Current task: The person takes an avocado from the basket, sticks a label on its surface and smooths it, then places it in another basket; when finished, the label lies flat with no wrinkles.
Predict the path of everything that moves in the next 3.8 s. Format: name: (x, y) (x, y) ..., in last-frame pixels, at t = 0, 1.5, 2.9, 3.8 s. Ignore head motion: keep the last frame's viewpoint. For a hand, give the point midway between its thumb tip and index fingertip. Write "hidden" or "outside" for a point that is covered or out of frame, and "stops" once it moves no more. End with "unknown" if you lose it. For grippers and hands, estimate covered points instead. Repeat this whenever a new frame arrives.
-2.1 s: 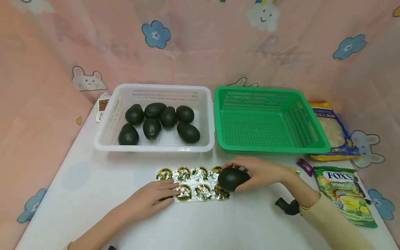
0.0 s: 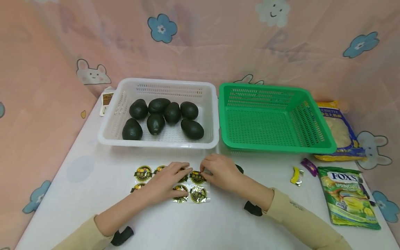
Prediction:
dark green avocado: (238, 169) (238, 169) (229, 171) (253, 130)
round gold and black sticker: (198, 177) (224, 170) (226, 172) (247, 126)
left hand: (191, 182) (218, 171) (226, 172) (253, 134)
right hand: (203, 175) (234, 169) (232, 173) (250, 152)

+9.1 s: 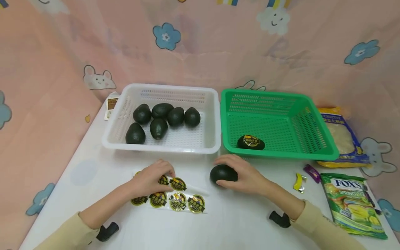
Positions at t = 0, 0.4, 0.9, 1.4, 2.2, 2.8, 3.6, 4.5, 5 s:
dark green avocado: (224, 175) (225, 175) (225, 175) (225, 175) (225, 174) (228, 177) (244, 128) (237, 122) (237, 122)
clear sticker backing sheet: (169, 192) (175, 202) (180, 198) stops
round gold and black sticker: (178, 184) (185, 193) (205, 181) (222, 173) (223, 173) (225, 177) (244, 126) (235, 119) (235, 119)
round gold and black sticker: (162, 181) (166, 189) (172, 185) (170, 187) stops
left hand: (175, 185) (180, 193) (192, 187) (216, 175) (225, 175) (232, 181) (251, 127) (185, 154) (183, 154)
right hand: (216, 176) (194, 192) (213, 179) (232, 174) (229, 175) (248, 157) (250, 158) (215, 165) (171, 102)

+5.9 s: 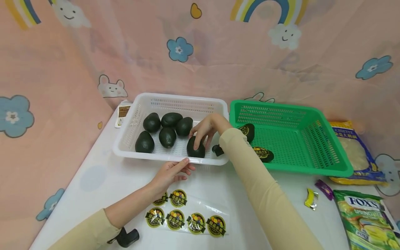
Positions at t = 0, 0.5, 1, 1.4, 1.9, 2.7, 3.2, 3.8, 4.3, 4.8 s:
dark green avocado: (196, 147) (197, 136) (234, 171) (232, 188) (235, 187) (231, 187) (229, 176) stops
clear sticker backing sheet: (188, 211) (188, 211) (188, 211) (188, 211) (188, 211) (190, 215) (204, 217) (208, 209) stops
round gold and black sticker: (178, 198) (178, 198) (178, 198) (178, 198) (178, 198) (182, 201) (196, 203) (205, 210) (206, 207) (223, 186)
left hand: (192, 164) (192, 163) (192, 163) (192, 163) (185, 194) (181, 201) (193, 200) (200, 199) (194, 205) (187, 198)
right hand: (192, 144) (194, 139) (230, 173) (229, 189) (230, 188) (226, 189) (222, 191) (215, 207) (215, 209) (232, 187)

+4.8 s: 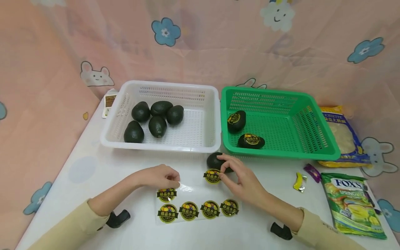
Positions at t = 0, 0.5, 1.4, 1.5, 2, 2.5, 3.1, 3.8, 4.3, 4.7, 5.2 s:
dark green avocado: (219, 162) (218, 171) (215, 176) (216, 176) (216, 175) (222, 181) (248, 130) (240, 132) (240, 132) (240, 132) hidden
dark green avocado: (175, 115) (175, 115) (175, 115) (175, 115) (175, 115) (175, 115) (175, 115) (175, 115) (174, 116) (177, 129) (181, 126)
round gold and black sticker: (212, 176) (212, 181) (215, 176) (216, 176) (215, 175) (223, 180) (250, 128) (238, 127) (238, 127) (238, 127) hidden
left hand: (178, 188) (215, 173) (218, 175) (218, 174) (217, 180) (226, 183) (251, 129) (192, 157) (186, 155) stops
right hand: (222, 176) (222, 180) (223, 174) (223, 173) (223, 179) (246, 155) (248, 155) (206, 151) (171, 105) (173, 130) (178, 127)

